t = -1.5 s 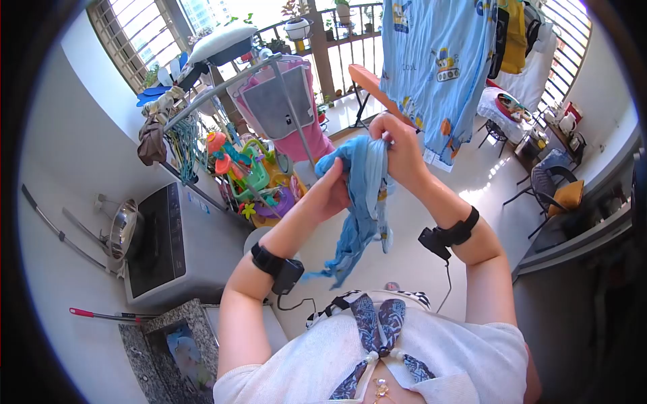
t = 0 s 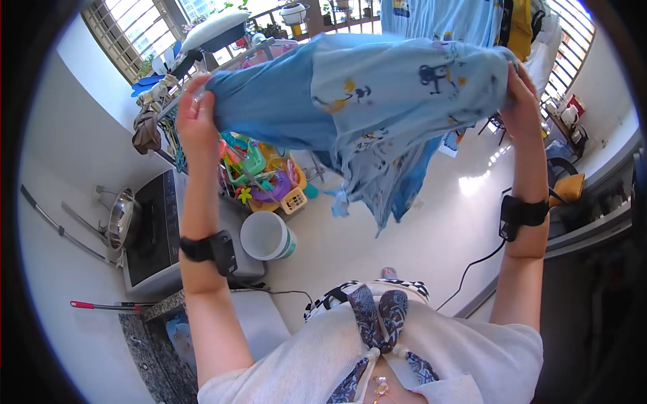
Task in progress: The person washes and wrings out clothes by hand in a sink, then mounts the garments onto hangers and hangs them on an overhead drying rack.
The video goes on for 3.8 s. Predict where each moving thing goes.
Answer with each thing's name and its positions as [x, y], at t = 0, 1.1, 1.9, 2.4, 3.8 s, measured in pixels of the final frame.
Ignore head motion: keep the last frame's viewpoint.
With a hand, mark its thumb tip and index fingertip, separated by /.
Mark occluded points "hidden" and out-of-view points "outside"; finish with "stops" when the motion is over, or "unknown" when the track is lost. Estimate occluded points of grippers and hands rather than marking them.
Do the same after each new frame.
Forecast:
blue printed cloth: [364, 111] [373, 144] [353, 121] [350, 160] [288, 134]
left hand: [229, 96]/[230, 81] [269, 87]/[274, 79] [296, 51]/[297, 35] [181, 122]/[195, 116] [80, 71]/[91, 63]
right hand: [483, 75]/[473, 75] [444, 69]/[428, 71] [373, 190]/[375, 171] [463, 103]/[461, 102] [434, 144]/[430, 134]

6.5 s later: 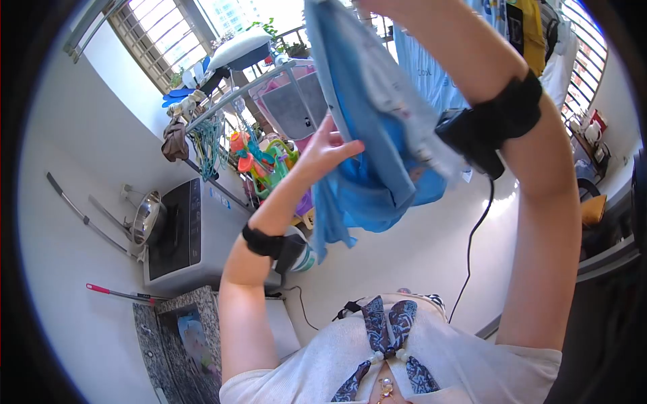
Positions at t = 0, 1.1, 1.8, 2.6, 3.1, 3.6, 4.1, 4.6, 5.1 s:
blue printed cloth: [374, 136] [249, 266] [211, 258] [211, 238] [204, 229] [319, 252] [405, 243] [448, 252] [404, 244]
teal clothes hanger: hidden hidden hidden [232, 142] [253, 197] [279, 202] [411, 194] [431, 195] [416, 162]
left hand: [358, 137]/[348, 112] [254, 274]/[237, 266] [210, 268]/[191, 280] [205, 244]/[190, 249] [205, 239]/[194, 230] [325, 218]/[313, 214] [366, 193]/[361, 199] [409, 205]/[409, 192] [378, 171]/[378, 173]
right hand: outside [210, 203]/[218, 207] [210, 128]/[213, 125] [236, 140]/[237, 139] [256, 184]/[255, 194] [281, 203]/[284, 216] [421, 188]/[419, 200] [443, 181]/[443, 195] [461, 201]/[449, 210]

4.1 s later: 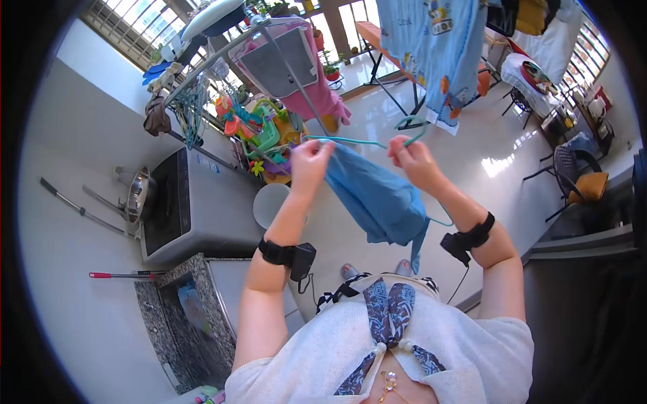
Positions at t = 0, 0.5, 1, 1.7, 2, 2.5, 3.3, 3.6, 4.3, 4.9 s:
blue printed cloth: [379, 200] [403, 209] [368, 195] [363, 205] [367, 206] [377, 188] [357, 185] [360, 171] [377, 59] [331, 10]
teal clothes hanger: [384, 146] [398, 147] [372, 109] [303, 146] [339, 151] [331, 133] [279, 85] [306, 45] hidden hidden
left hand: [336, 146]/[332, 154] [377, 159]/[377, 144] [329, 121]/[333, 124] [265, 166]/[268, 167] [304, 167]/[306, 168] [280, 163]/[288, 165] [211, 104]/[216, 102] [247, 138]/[238, 127] [283, 69]/[286, 66] [285, 13]/[288, 15]
right hand: [394, 140]/[393, 153] [412, 131]/[415, 147] [446, 156]/[433, 165] [414, 176]/[412, 175] [367, 158]/[372, 156] [434, 108]/[443, 99] [383, 97]/[381, 102] [423, 75]/[421, 86] unknown

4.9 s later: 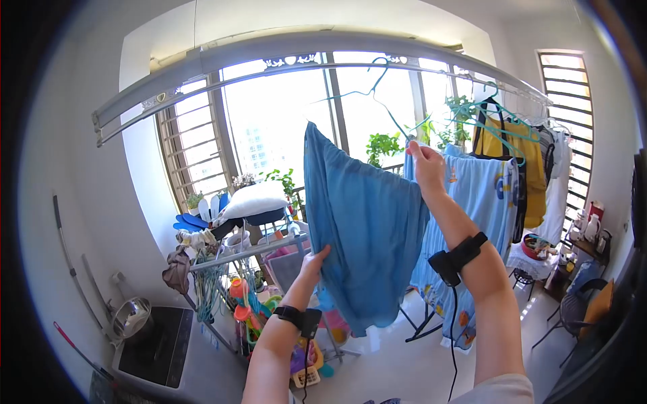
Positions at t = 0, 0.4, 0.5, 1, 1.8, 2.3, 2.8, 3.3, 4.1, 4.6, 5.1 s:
blue printed cloth: [362, 232] [388, 255] [402, 257] [430, 264] [410, 259] [376, 262] [376, 262] [376, 262] hidden hidden hidden
teal clothes hanger: [368, 106] [378, 123] [423, 135] [423, 135] [423, 135] [423, 135] hidden hidden hidden hidden hidden
left hand: [329, 245]/[329, 245] [321, 253]/[318, 246] [321, 229]/[313, 219] [355, 182]/[355, 182] [336, 186]/[336, 189] [322, 323]/[317, 320] outside unknown
right hand: [413, 139]/[410, 149] [449, 173]/[458, 159] [465, 182]/[475, 171] [496, 182]/[502, 183] [500, 240]/[513, 227] [460, 337]/[470, 329] [302, 384]/[302, 382] outside outside outside outside

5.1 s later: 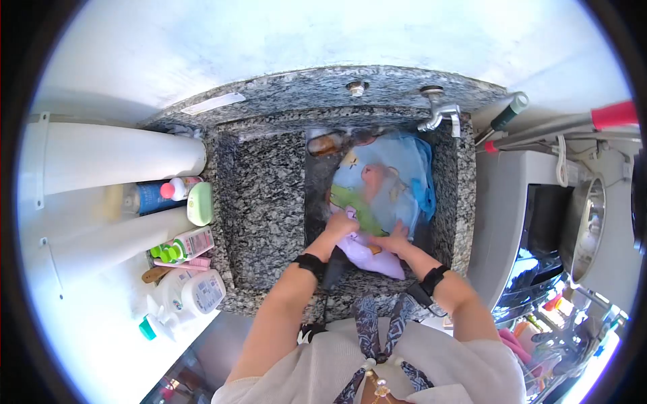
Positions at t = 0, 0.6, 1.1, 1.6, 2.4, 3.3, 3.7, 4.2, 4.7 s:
pink and blue cartoon garment: [379, 202] [386, 263] [372, 183] [367, 185] [286, 210] [276, 198] [272, 189] [291, 224] [347, 202]
left hand: [353, 222]/[347, 215] [379, 310]/[397, 273] [351, 197]/[360, 171] [352, 203]/[350, 188] [227, 250]/[256, 233] [263, 195]/[257, 198] [242, 170]/[237, 164] [263, 208]/[268, 214] [331, 211]/[315, 193]
right hand: [375, 232]/[396, 216] [392, 269]/[365, 230] [365, 211]/[375, 169] [361, 197]/[372, 165] [299, 177]/[282, 169] [263, 187]/[266, 178] [259, 168]/[265, 160] [272, 206]/[277, 204] [389, 173]/[390, 174]

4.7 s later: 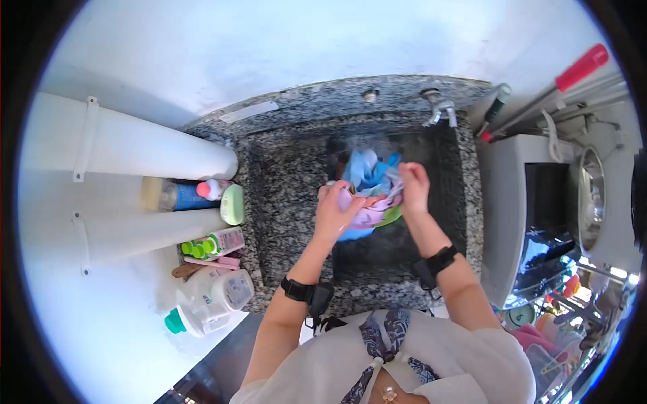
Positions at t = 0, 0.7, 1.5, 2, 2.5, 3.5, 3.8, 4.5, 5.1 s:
pink and blue cartoon garment: [369, 192] [383, 190] [368, 220] [410, 259] [475, 316] [422, 262] [449, 251] [384, 182] [382, 175]
left hand: [357, 196]/[342, 182] [380, 227]/[364, 202] [334, 242]/[352, 214] [363, 254]/[379, 231] [341, 301]/[356, 217] [276, 242]/[291, 217] [396, 212]/[402, 184] [363, 208]/[366, 197] [362, 205]/[361, 202]
right hand: [402, 164]/[403, 164] [388, 201]/[389, 166] [399, 206]/[392, 197] [413, 214]/[419, 204] unknown

